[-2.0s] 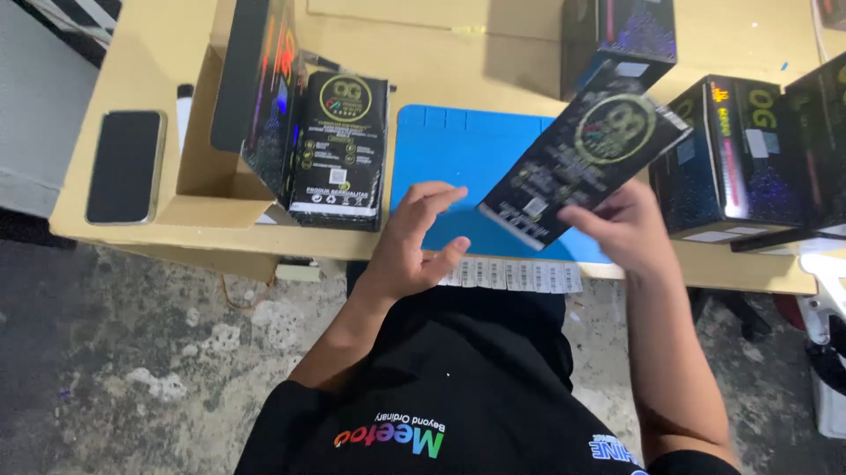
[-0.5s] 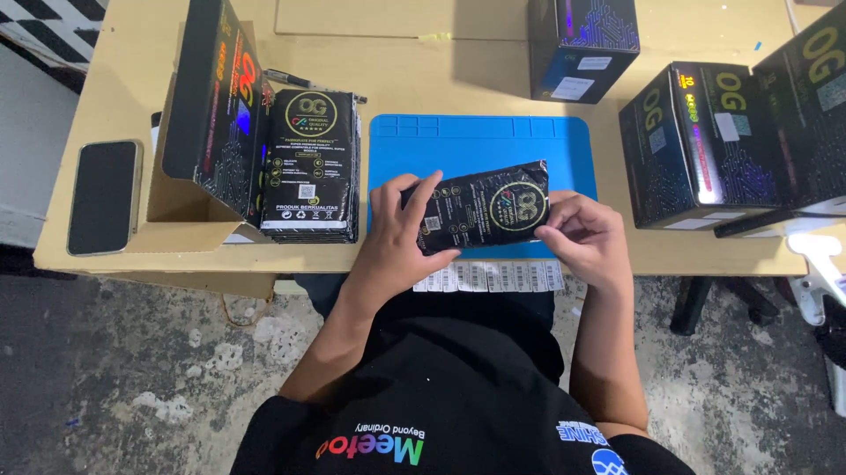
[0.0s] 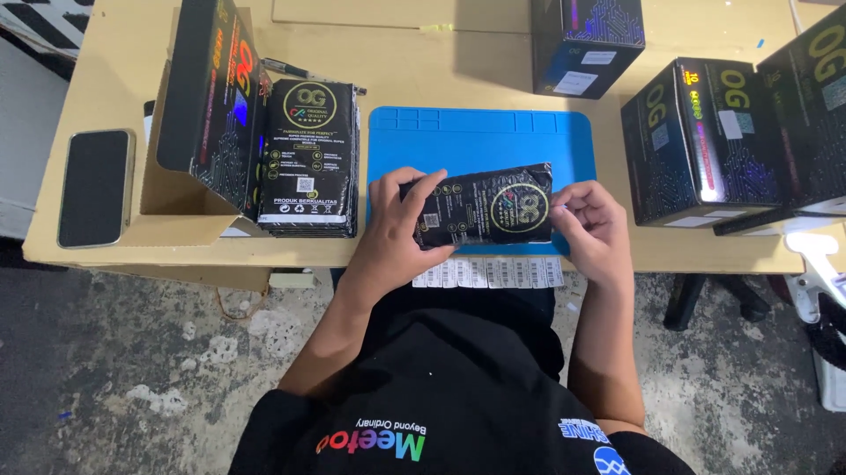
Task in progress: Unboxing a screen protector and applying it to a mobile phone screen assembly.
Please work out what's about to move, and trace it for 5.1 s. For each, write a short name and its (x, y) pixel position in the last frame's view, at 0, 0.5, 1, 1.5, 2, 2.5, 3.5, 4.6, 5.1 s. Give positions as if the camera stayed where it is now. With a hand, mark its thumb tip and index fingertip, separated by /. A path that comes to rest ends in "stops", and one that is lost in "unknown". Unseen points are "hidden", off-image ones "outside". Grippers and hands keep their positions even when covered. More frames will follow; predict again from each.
black OG padded pouch: (478, 207) (489, 223) (467, 175) (478, 186) (458, 199) stops
phone screen assembly: hidden hidden (589, 166) (626, 144) (532, 258) (480, 230) (411, 170) stops
left hand: (449, 246)/(447, 171) (451, 249)/(461, 183) (450, 226)/(416, 151) (453, 228)/(431, 159) (435, 240)/(478, 222) (437, 263)/(475, 221) (417, 262)/(392, 158) stops
right hand: (551, 206)/(554, 200) (527, 237)/(527, 247) (633, 186)/(612, 185) (675, 197)/(648, 199) (588, 228)/(584, 247) (522, 200)/(517, 199) (444, 305)/(428, 249) (444, 302)/(426, 260) (445, 302)/(427, 260)

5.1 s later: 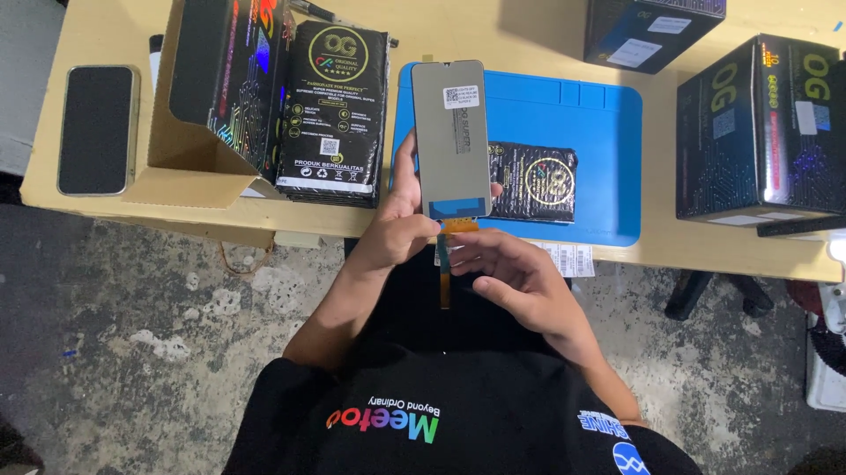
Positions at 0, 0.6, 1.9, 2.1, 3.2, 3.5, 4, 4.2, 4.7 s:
phone screen assembly: (451, 140) (448, 136) (474, 152) (475, 153) (471, 147) (463, 141) (461, 140) (459, 141) (451, 138)
left hand: (443, 236)/(428, 120) (444, 237)/(429, 113) (473, 260)/(450, 144) (474, 261)/(451, 146) (456, 219)/(444, 126) (458, 215)/(434, 122) (458, 212)/(435, 125) (459, 212)/(438, 127) (465, 209)/(430, 128)
right hand: (474, 285)/(457, 237) (470, 305)/(451, 276) (484, 274)/(482, 248) (484, 271)/(483, 249) (462, 239)/(530, 156) (448, 228)/(510, 144) (473, 228)/(498, 154) (470, 232)/(499, 154) (447, 231)/(500, 146)

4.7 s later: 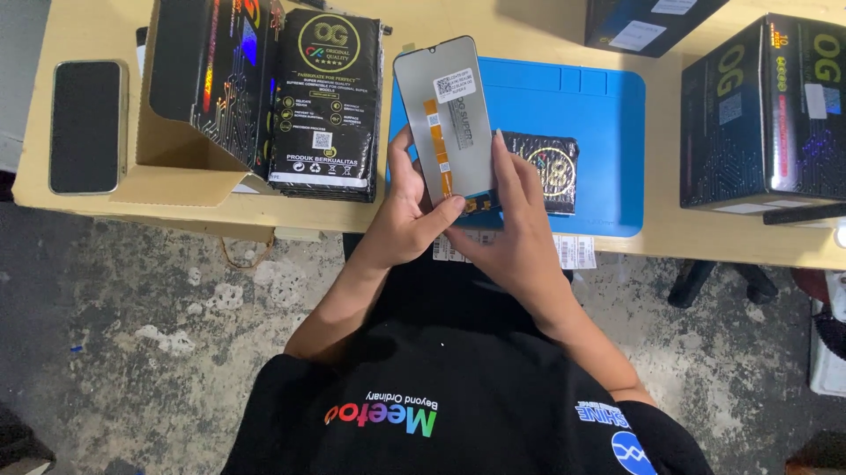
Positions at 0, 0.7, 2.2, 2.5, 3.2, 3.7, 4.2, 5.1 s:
phone screen assembly: (447, 127) (457, 131) (502, 193) (504, 206) (506, 214) (506, 209) (504, 181) (511, 158)
left hand: (462, 200)/(425, 116) (461, 205)/(438, 114) (469, 240)/(479, 152) (466, 247)/(480, 167) (476, 255)/(492, 171) (476, 254)/(494, 165) (470, 236)/(469, 145) (489, 266)/(482, 155)
right hand: (444, 223)/(498, 135) (488, 224)/(494, 200) (549, 186)/(551, 187) (567, 200)/(544, 177) (572, 223)/(527, 152) (572, 218)/(540, 176) (559, 177)/(568, 142) (505, 183)/(556, 116)

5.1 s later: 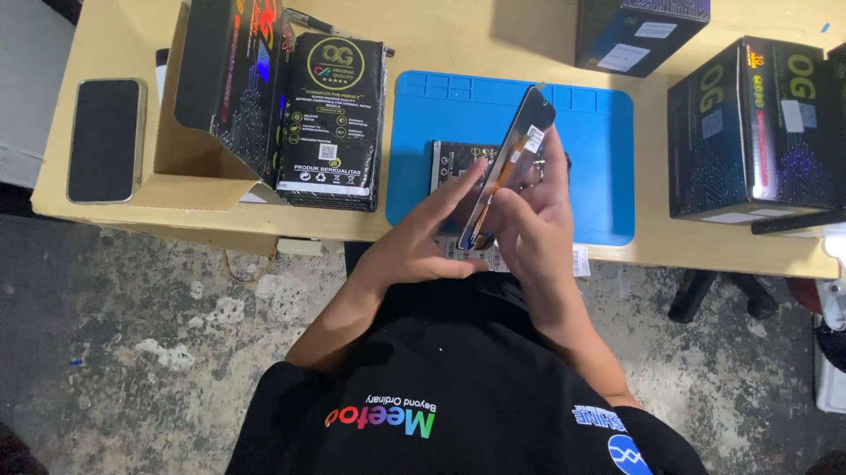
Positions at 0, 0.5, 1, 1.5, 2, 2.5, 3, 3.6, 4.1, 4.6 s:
phone screen assembly: (506, 168) (508, 165) (503, 171) (506, 170) (510, 172) (509, 175) (470, 213) (466, 234) (474, 236) (479, 224)
left hand: (487, 271)/(479, 164) (483, 250)/(495, 195) (474, 262)/(480, 243) (464, 241)/(478, 234) (473, 248)/(485, 225) (472, 257)/(485, 237) (464, 258)/(468, 249) (431, 229)/(435, 222) (435, 231)/(440, 219) (461, 245)/(459, 245)
right hand: (501, 192)/(549, 130) (502, 183)/(533, 125) (498, 193)/(526, 134) (493, 192)/(530, 129) (504, 199)/(541, 145) (500, 198)/(535, 134) (467, 236)/(485, 147) (468, 262)/(472, 161) (479, 265)/(483, 173) (479, 260)/(493, 160)

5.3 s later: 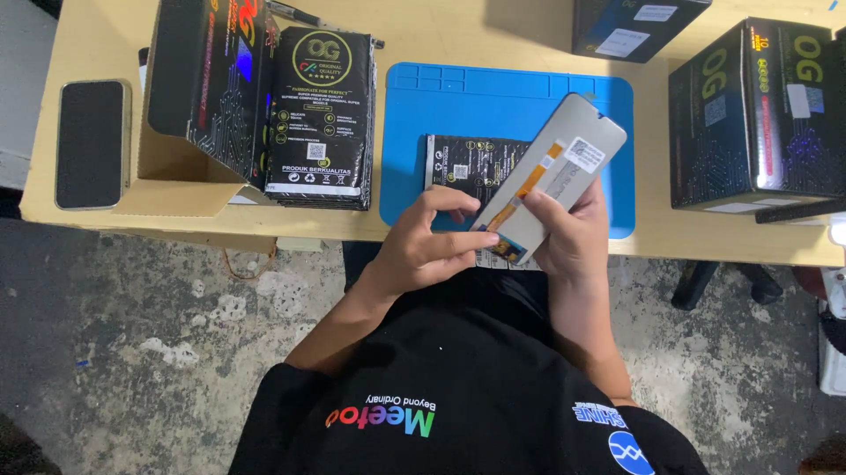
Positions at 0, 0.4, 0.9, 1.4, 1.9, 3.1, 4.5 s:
phone screen assembly: (549, 179) (534, 176) (525, 156) (535, 165) (533, 163) (521, 161) (530, 163)
clear printed protective film: hidden hidden (525, 156) (535, 165) (528, 164) (542, 235) (528, 210)
left hand: (473, 237)/(491, 245) (451, 209)/(464, 206) (464, 205)/(463, 199) (469, 216)/(453, 229) (462, 219)/(465, 213) (465, 215)/(465, 212) (449, 198)/(451, 148)
right hand: (531, 196)/(558, 160) (631, 183)/(576, 139) (614, 175)/(620, 150) (631, 158)/(634, 157) (557, 165)/(560, 166) (633, 229)/(627, 234) (606, 228)/(602, 225)

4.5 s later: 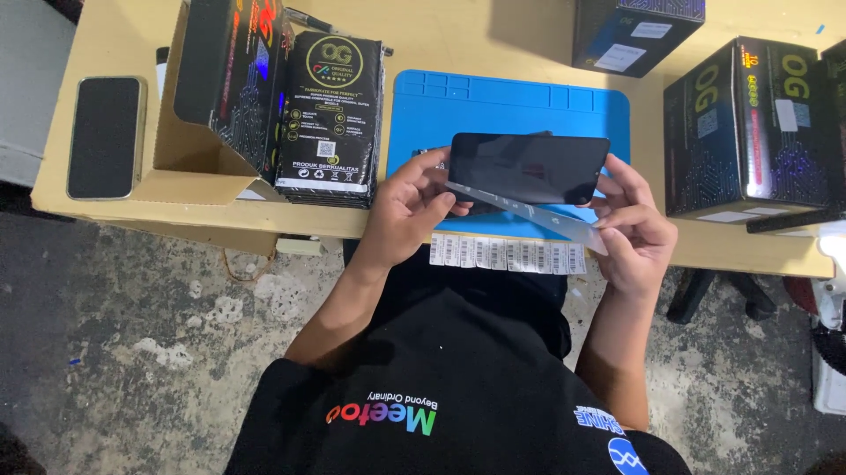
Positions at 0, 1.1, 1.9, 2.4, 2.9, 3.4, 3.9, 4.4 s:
phone screen assembly: (529, 168) (522, 190) (524, 203) (522, 205) (526, 214) stops
clear printed protective film: (526, 212) (522, 194) (524, 203) (522, 205) (526, 213) (529, 204) stops
left hand: (450, 199)/(454, 151) (448, 217)/(468, 175) (452, 220)/(473, 188) (452, 210)/(473, 190) (458, 200)/(480, 199) (450, 199)/(469, 203) (453, 197)/(471, 199) (450, 199)/(461, 214)
right hand: (601, 231)/(598, 229) (605, 225)/(605, 220) (598, 219)/(602, 225) (600, 228)/(602, 226) (605, 217)/(603, 218) (613, 204)/(612, 204) stops

